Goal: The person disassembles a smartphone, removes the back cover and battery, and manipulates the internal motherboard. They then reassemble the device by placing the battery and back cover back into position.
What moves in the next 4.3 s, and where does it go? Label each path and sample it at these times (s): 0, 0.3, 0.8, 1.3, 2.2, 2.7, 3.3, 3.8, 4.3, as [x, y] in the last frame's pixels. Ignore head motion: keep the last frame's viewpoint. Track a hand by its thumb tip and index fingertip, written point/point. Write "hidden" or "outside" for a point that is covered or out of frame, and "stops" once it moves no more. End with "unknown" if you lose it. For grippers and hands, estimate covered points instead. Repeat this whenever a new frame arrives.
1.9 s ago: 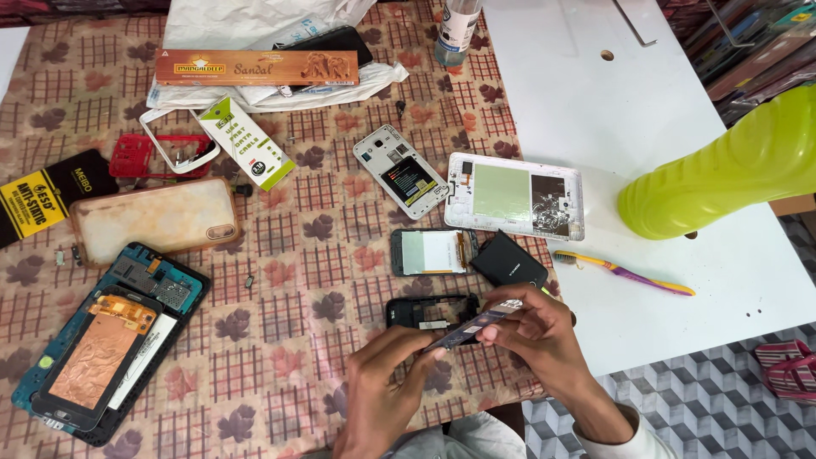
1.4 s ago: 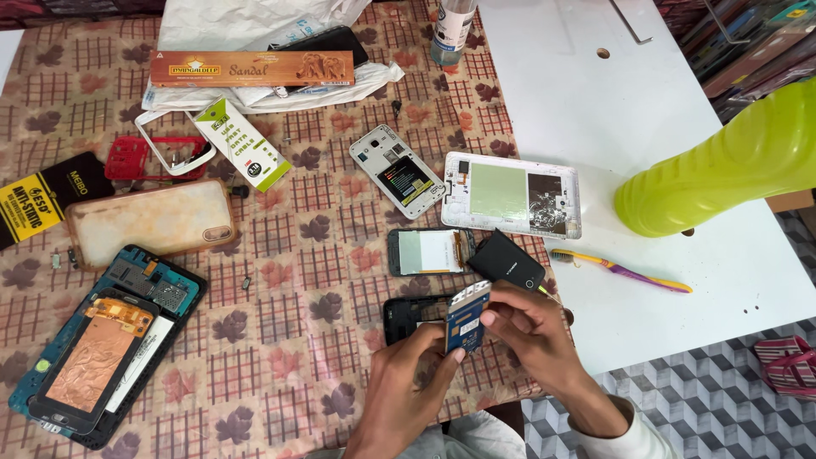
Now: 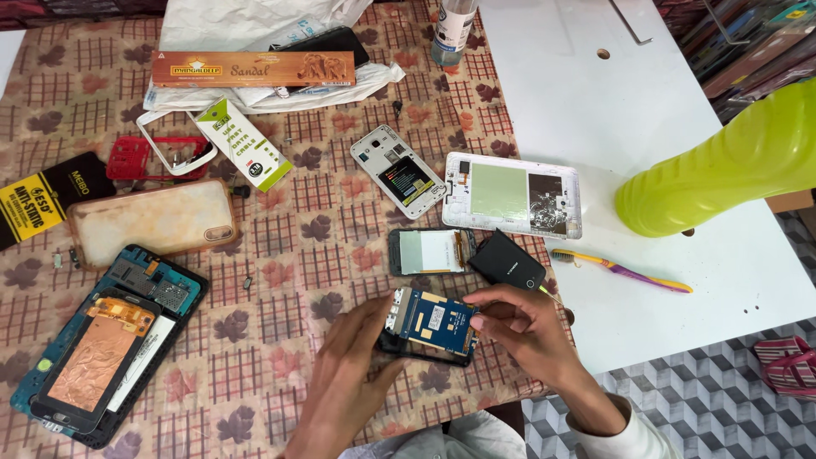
black phone housing: [427, 347] [433, 342] [435, 330] [437, 329] [434, 328] [434, 329] [434, 330] stops
left hand: [406, 365]/[388, 295] [416, 368]/[399, 292] [413, 364]/[398, 295] [411, 363]/[399, 297] [407, 365]/[394, 292] [407, 364]/[396, 292] [407, 362]/[400, 300] [417, 342]/[405, 311] [415, 344]/[402, 314]
right hand: [477, 324]/[468, 302] [474, 327]/[465, 311] [468, 323]/[463, 306] [473, 360]/[469, 313] [468, 365]/[476, 320] [467, 363]/[467, 320] [472, 363]/[468, 325] [490, 343]/[476, 317] [489, 332]/[486, 317]

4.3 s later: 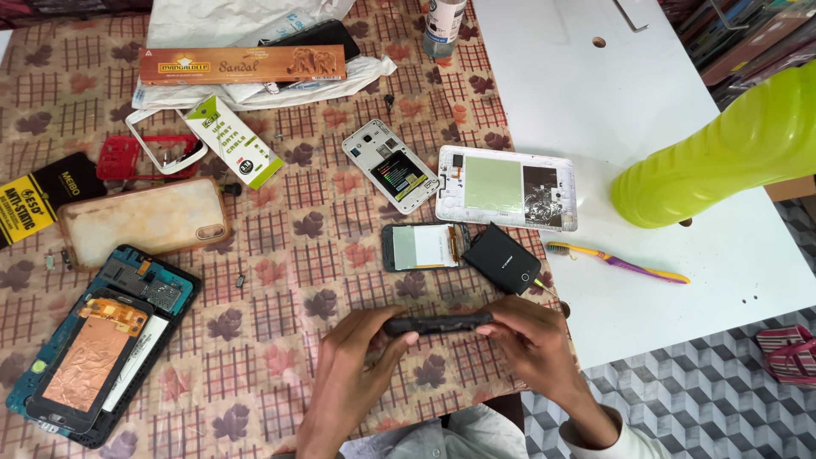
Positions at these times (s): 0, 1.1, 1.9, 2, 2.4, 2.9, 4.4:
black phone housing: [437, 325] [435, 334] [432, 335] [432, 335] [430, 337] [436, 334] [438, 344]
left hand: [413, 341]/[399, 311] [397, 364]/[408, 341] [437, 375]/[433, 336] [431, 373]/[432, 336] [415, 371]/[403, 307] [415, 351]/[398, 332] [402, 360]/[404, 345]
right hand: [487, 328]/[483, 313] [489, 344]/[479, 326] [485, 366]/[472, 341] [490, 366]/[473, 340] [486, 363]/[472, 340] [479, 338]/[475, 320] [490, 348]/[476, 334]

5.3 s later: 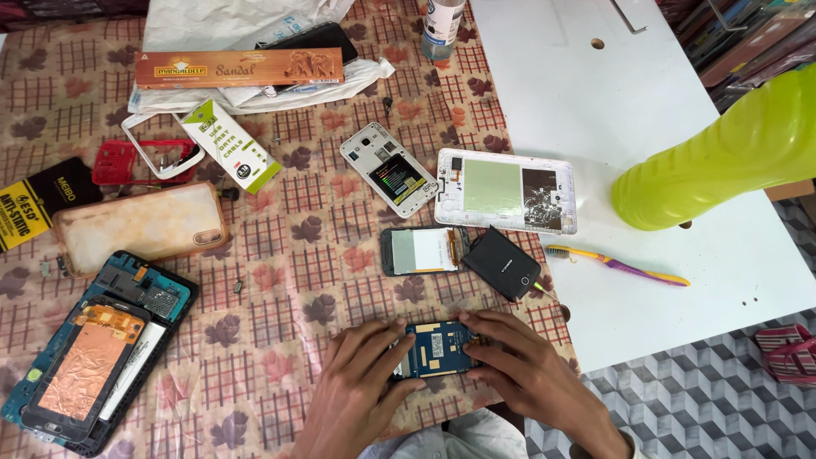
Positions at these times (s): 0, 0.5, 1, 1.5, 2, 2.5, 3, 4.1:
blue phone motherboard: [435, 349] [434, 351] [434, 352] [439, 355] [439, 354] [437, 352] [444, 327] [450, 339]
black phone housing: [435, 352] [434, 353] [434, 354] [439, 357] [439, 357] [437, 354] [444, 333] [450, 344]
black battery cover: [501, 264] [501, 264] [501, 264] [501, 264] [500, 267] [499, 269] [514, 272] [518, 281]
left hand: [420, 387]/[407, 340] [420, 386]/[409, 342] [421, 387]/[409, 346] [427, 394]/[416, 340] [422, 392]/[414, 339] [424, 398]/[406, 346] [420, 346]/[416, 325] [418, 357]/[417, 333]
right hand: [470, 379]/[467, 350] [485, 385]/[461, 340] [480, 392]/[460, 346] [464, 301]/[455, 251] [445, 283]/[432, 214] [502, 325]/[492, 267] [523, 313]/[521, 256] [495, 342]/[497, 336]

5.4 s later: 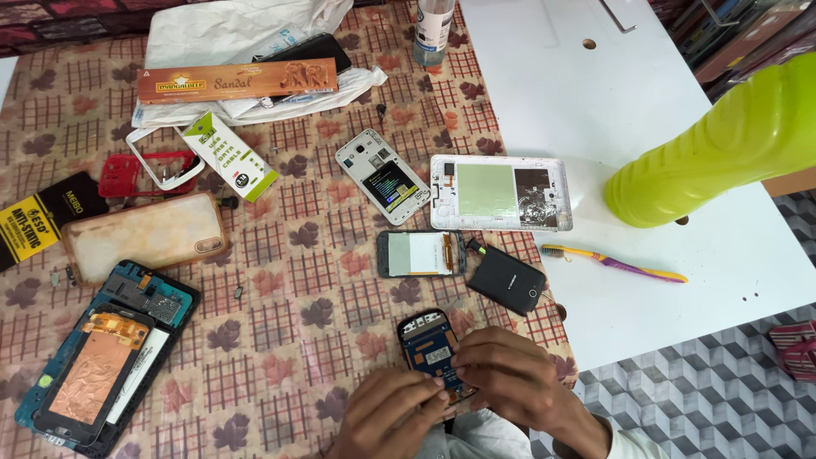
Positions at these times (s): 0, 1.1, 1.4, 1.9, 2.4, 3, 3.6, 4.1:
left hand: [444, 405]/[441, 399] [439, 369]/[425, 350] [435, 360]/[397, 304] [429, 354]/[423, 324] [418, 342]/[414, 340] [422, 348]/[410, 342] [421, 331]/[417, 328] [423, 326]/[420, 324]
right hand: [464, 407]/[468, 373] [458, 393]/[453, 349] [454, 393]/[447, 347] [473, 359]/[472, 346] [468, 345]/[454, 322] [465, 355]/[458, 343] [464, 358]/[465, 346] [457, 337]/[476, 341]

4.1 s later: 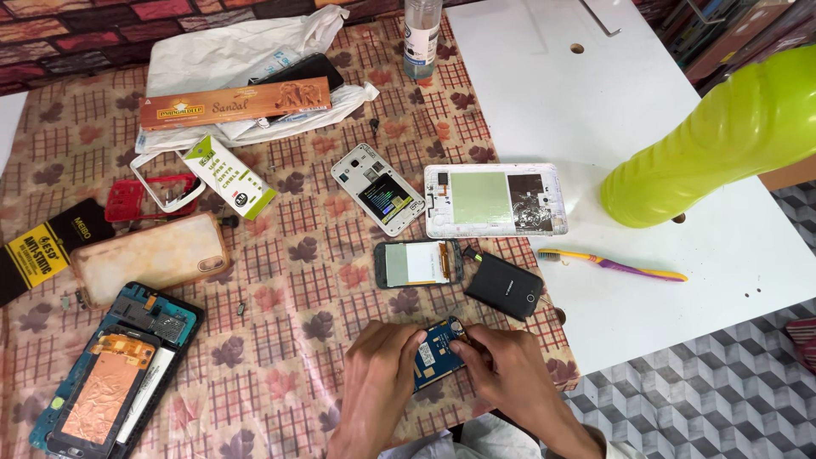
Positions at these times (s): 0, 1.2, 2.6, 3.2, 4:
phone front display assembly: [418, 263] [418, 263] [428, 256] [441, 289] [432, 329]
left hand: [419, 335]/[416, 333] [421, 404]/[395, 331] [411, 395]/[392, 334] [409, 396]/[390, 333] [412, 395]/[376, 321]
right hand: [454, 345]/[473, 349] [442, 310]/[442, 258] [454, 247]/[440, 250] [451, 306]/[451, 302] [456, 324]/[448, 305]

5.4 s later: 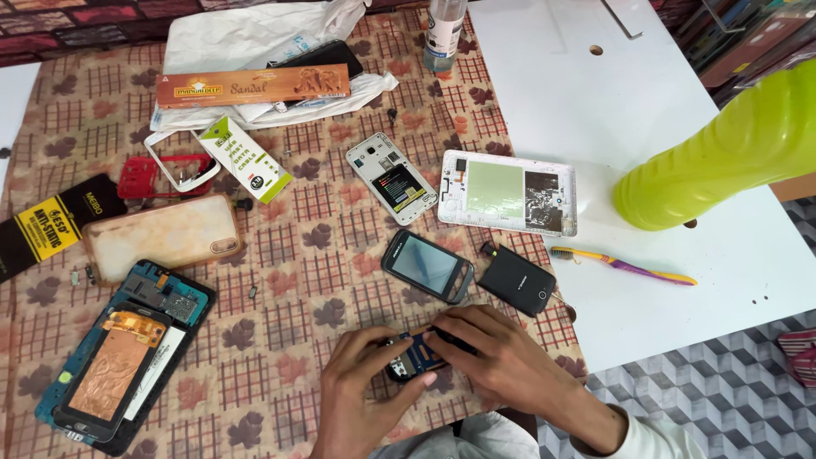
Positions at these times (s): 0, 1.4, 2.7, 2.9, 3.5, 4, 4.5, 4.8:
black phone housing: [421, 358] [418, 331] [429, 315] [431, 315] [435, 313] [433, 319] [427, 323] [422, 328]
black battery cover: [518, 280] [518, 280] [467, 350] [467, 343] [464, 340] [460, 348] [460, 350] [456, 355]
left hand: [428, 380]/[409, 342] [373, 334]/[423, 306] [388, 324]/[445, 299] [390, 324]/[443, 297] [400, 328]/[439, 291] [403, 331]/[426, 301] [390, 332]/[396, 281] [382, 337]/[388, 285]
right hand: [466, 372]/[434, 335] [436, 349]/[431, 341] [447, 383]/[464, 335] [447, 374]/[467, 330] [440, 369]/[463, 328] [437, 381]/[457, 336] [436, 384]/[451, 342] [432, 401]/[445, 349]

